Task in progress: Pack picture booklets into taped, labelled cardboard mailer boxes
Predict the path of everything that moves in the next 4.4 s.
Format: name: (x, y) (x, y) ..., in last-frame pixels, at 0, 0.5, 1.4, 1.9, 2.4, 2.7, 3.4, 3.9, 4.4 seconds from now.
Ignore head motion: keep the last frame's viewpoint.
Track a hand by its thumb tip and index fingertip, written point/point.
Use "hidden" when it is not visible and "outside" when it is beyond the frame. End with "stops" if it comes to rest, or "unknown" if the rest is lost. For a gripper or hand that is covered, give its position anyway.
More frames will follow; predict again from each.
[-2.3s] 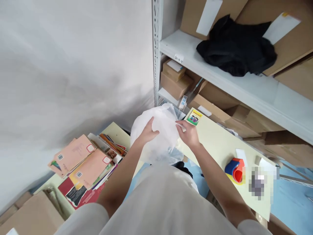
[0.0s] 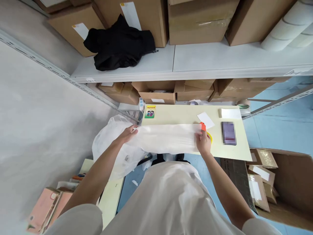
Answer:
white foam wrap sheet: (167, 138) (160, 135) (165, 134) (162, 134) stops
yellow and green picture booklet: (150, 112) (150, 112) (150, 112) (150, 112) (150, 113) (156, 112) (181, 138) stops
left hand: (139, 131)/(138, 128) (134, 131)/(133, 135) (158, 137)/(155, 128) (153, 127)/(147, 121) unknown
right hand: (197, 134)/(199, 131) (190, 134)/(191, 130) (176, 140)/(181, 132) (163, 129)/(169, 121) (151, 117)/(153, 115) (158, 118)/(160, 116) (186, 144)/(185, 141) (187, 146)/(191, 142) (185, 143)/(188, 142)

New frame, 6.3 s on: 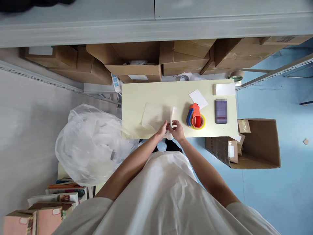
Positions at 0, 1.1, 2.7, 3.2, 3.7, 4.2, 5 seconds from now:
white foam wrap sheet: (160, 118) (162, 120) (130, 94) stops
right hand: (168, 127)/(171, 122) (165, 134)/(166, 127) (133, 103)/(134, 101) (146, 119)/(148, 117) (151, 145)/(151, 141) (129, 192)/(129, 187) outside

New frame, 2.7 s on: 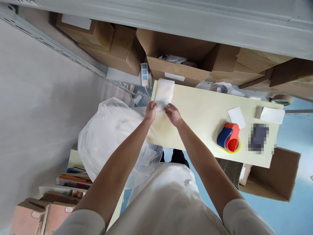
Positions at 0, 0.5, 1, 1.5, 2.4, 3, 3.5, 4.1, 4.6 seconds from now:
right hand: (167, 107)/(166, 104) (180, 131)/(180, 127) (182, 162)/(180, 155) (149, 206)/(147, 198) outside outside outside unknown

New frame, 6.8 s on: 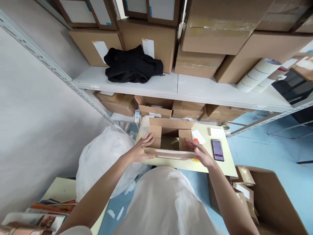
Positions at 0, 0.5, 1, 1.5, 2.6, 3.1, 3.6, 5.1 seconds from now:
brown cardboard mailer box: (170, 139) (169, 137) (167, 144) (169, 140) (172, 144) (172, 148) stops
orange and blue tape dispenser: (196, 145) (196, 145) (196, 145) (196, 145) (195, 149) (206, 144) (187, 143) (192, 148)
left hand: (154, 157)/(157, 140) (150, 141)/(144, 128) (150, 143)/(151, 125) (157, 139)/(155, 124) (168, 152)/(167, 138) (169, 155)/(168, 142) (170, 151)/(169, 141) (153, 143)/(152, 144)
right hand: (196, 152)/(186, 141) (194, 140)/(200, 131) (185, 148)/(188, 136) (188, 140)/(189, 131) (196, 149)/(196, 149) (208, 146)/(206, 150) (190, 137)/(196, 144) (192, 143)/(201, 150)

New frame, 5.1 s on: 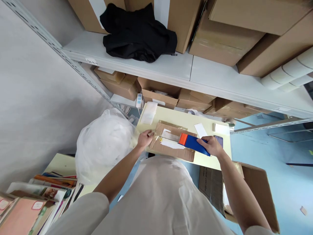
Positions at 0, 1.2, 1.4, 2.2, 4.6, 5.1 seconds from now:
brown cardboard mailer box: (174, 142) (173, 138) (171, 137) (170, 137) (175, 132) (176, 140)
orange and blue tape dispenser: (194, 144) (204, 145) (202, 144) (203, 147) (205, 153) (205, 153)
left hand: (154, 133)/(152, 133) (159, 151)/(165, 125) (172, 153)/(172, 128) (191, 157)/(193, 142) (158, 132)/(160, 126) (168, 133)/(158, 120)
right hand: (197, 140)/(205, 148) (208, 143)/(216, 148) (204, 141)/(212, 146) (204, 143)/(210, 149) (192, 142)/(194, 134) unknown

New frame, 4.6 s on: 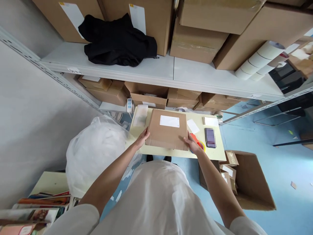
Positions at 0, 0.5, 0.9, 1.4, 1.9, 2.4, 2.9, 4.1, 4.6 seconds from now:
white foam wrap sheet: (141, 116) (141, 116) (141, 116) (141, 116) (141, 116) (141, 116) (140, 113) (173, 123) (170, 127)
brown cardboard mailer box: (167, 129) (169, 136) (170, 138) (171, 138) (168, 139) (172, 128) (172, 128) (167, 125) (171, 127)
left hand: (150, 131)/(152, 126) (159, 131)/(149, 120) unknown

